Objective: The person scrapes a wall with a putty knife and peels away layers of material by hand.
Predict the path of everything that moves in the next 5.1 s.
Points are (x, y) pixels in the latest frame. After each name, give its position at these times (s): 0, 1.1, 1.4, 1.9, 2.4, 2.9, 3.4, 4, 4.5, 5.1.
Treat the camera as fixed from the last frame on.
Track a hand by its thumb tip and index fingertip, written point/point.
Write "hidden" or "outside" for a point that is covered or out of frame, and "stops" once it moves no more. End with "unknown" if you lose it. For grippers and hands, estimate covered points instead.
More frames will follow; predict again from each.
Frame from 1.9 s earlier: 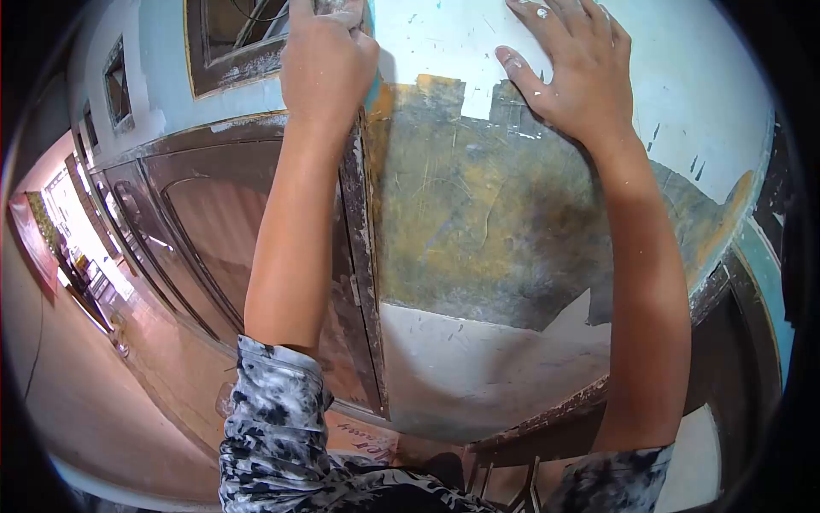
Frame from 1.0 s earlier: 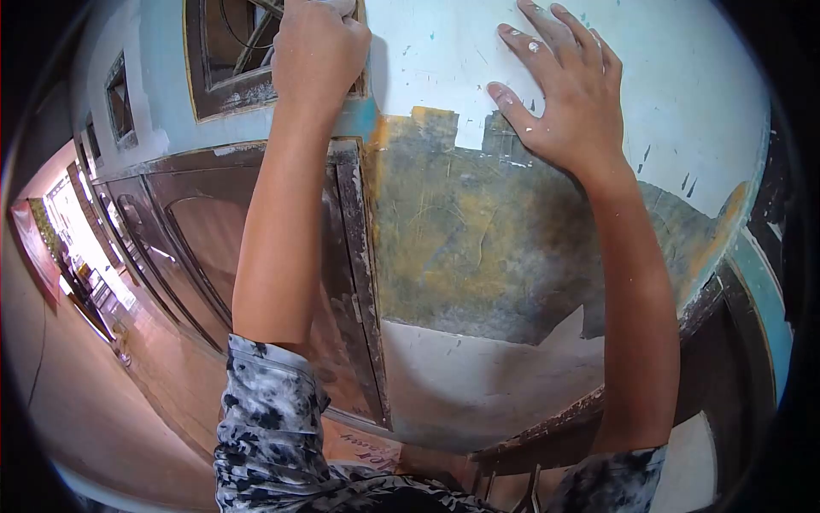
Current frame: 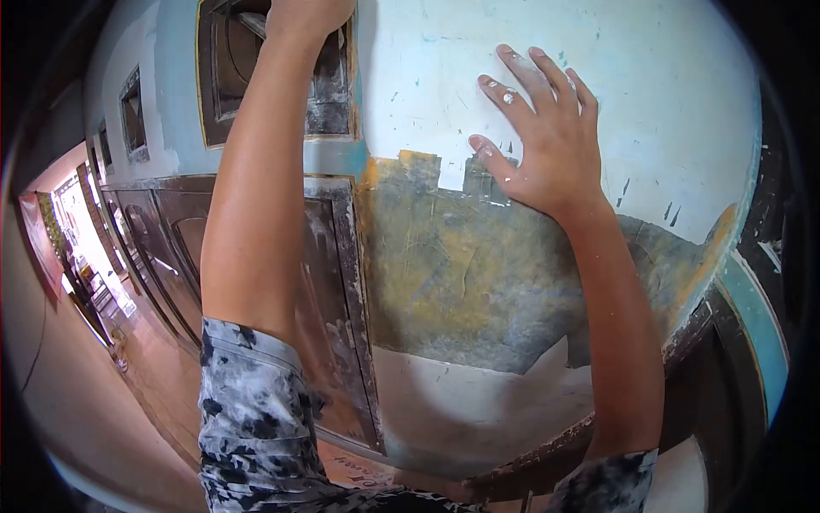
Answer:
metal putty knife: hidden hidden hidden (415, 223) (503, 227) (484, 209) (487, 206) (490, 194) (493, 184) (490, 204)
left hand: outside outside (322, 17)/(323, 9) (405, 247)/(432, 217) (485, 256)/(516, 233) (480, 237)/(512, 208) (485, 237)/(513, 206) (491, 226)/(516, 194) (497, 212)/(518, 181) (486, 240)/(514, 204)
right hand: (483, 136)/(488, 87) (521, 88)/(537, 48) (526, 94)/(527, 49) (546, 112)/(534, 61) (565, 133)/(558, 85) (567, 133)/(564, 88) stops

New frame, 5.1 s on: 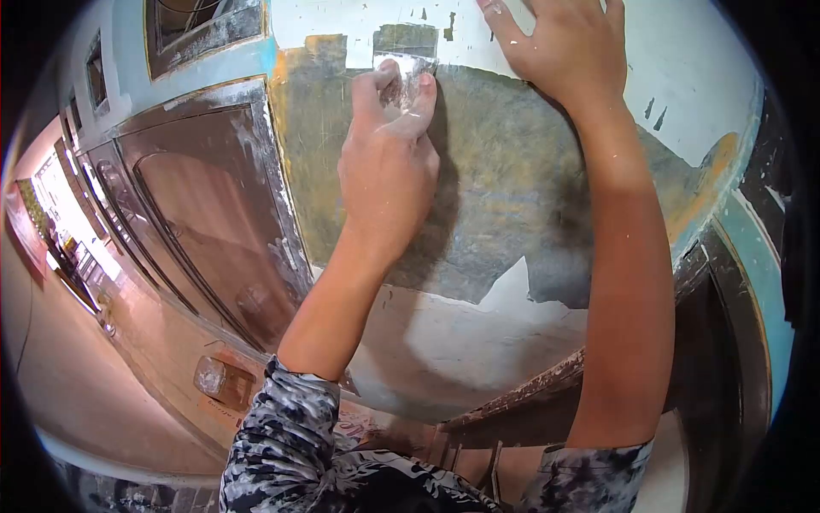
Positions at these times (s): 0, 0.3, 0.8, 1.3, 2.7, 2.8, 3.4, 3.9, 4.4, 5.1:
metal putty knife: (404, 82) (405, 82) (408, 59) (405, 70) (408, 77) (412, 60) (411, 76) (412, 79) (416, 83) (418, 102)
left hand: (404, 124)/(435, 81) (410, 119)/(439, 81) (414, 93)/(442, 60) (413, 106)/(441, 68) (415, 111)/(445, 72) (419, 98)/(446, 58) (419, 116)/(448, 74) (419, 117)/(447, 78) (422, 125)/(449, 81) (421, 143)/(452, 98)

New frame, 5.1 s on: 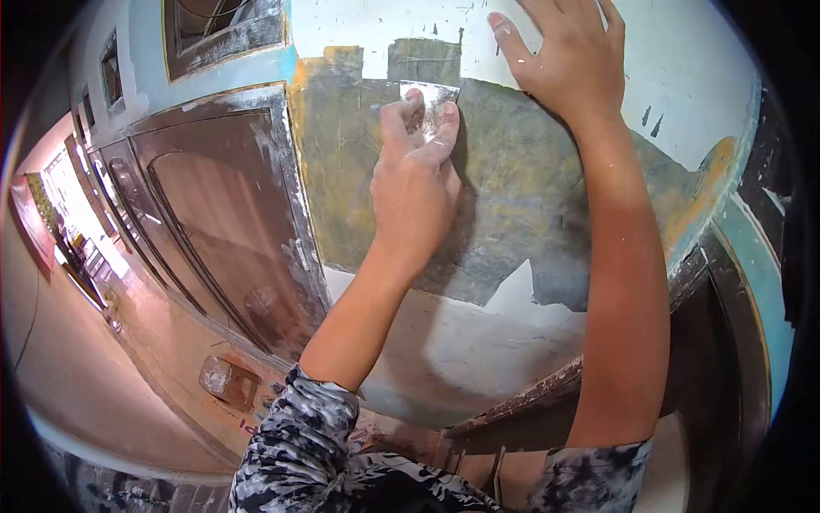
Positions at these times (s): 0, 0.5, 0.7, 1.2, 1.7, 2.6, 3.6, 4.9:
metal putty knife: (429, 112) (439, 105) (405, 95) (459, 100) (485, 81) (496, 80) (497, 71) (502, 72)
left hand: (432, 151)/(461, 109) (445, 141)/(442, 95) (395, 101)/(388, 67) (366, 101)/(355, 61) (366, 96)/(349, 44) (355, 91)/(348, 47) stops
right hand: (508, 20)/outside (502, 47)/outside (422, 159)/(427, 110) (496, 143)/(468, 98) (507, 112)/(482, 73) (523, 106)/(501, 73) (522, 92)/(501, 67) (520, 91)/(523, 84)

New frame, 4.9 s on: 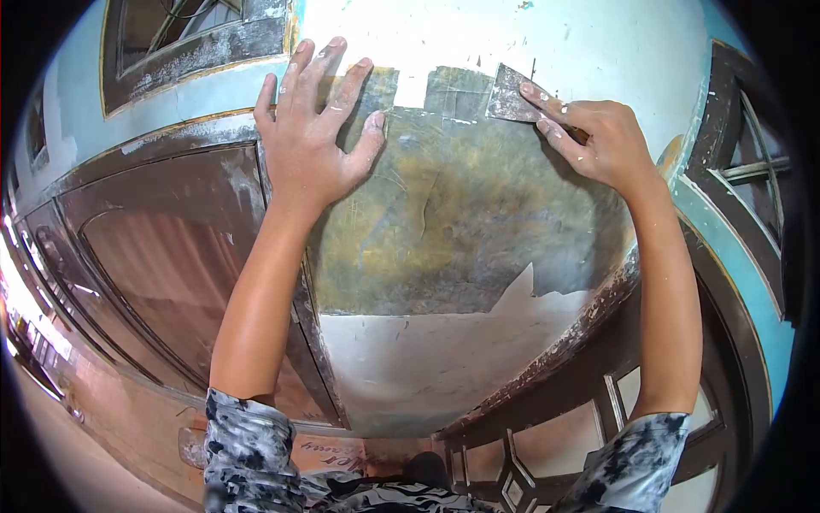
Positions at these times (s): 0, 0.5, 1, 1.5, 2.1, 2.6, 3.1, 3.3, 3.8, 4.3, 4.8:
metal putty knife: (523, 103) (521, 100) (522, 99) (520, 98) (518, 97) (513, 97) (515, 97) (515, 97) (506, 95) stops
right hand: (544, 123)/(540, 115) (546, 120)/(525, 97) (544, 119)/(529, 94) (543, 117)/(522, 91) (542, 117)/(520, 90) (539, 115)/(516, 89) (537, 113)/(524, 96) (541, 114)/(520, 89) (535, 114)/(511, 90) stops

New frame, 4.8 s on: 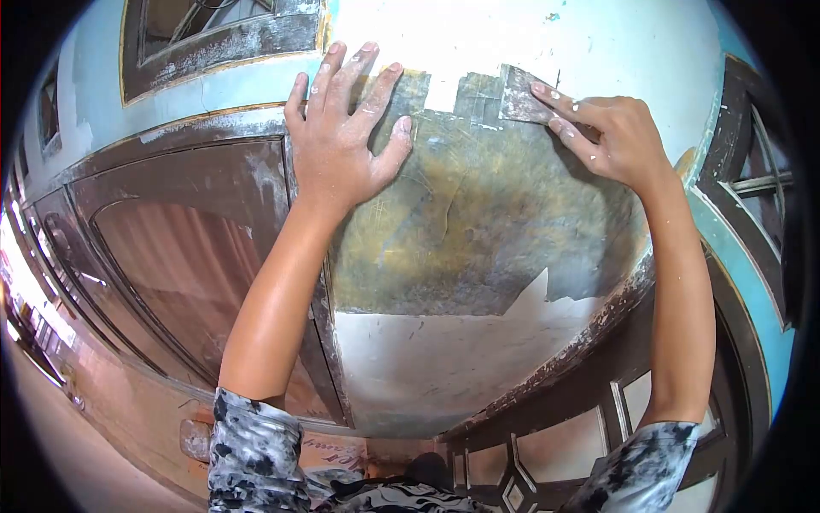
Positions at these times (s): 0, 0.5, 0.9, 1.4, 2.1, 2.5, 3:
metal putty knife: (533, 103) (527, 101) (518, 97) (514, 97) (513, 95) stops
right hand: (556, 120)/(536, 96) (551, 119)/(534, 98) (544, 119)/(527, 94) (545, 115)/(522, 83) (539, 117)/(516, 87) stops

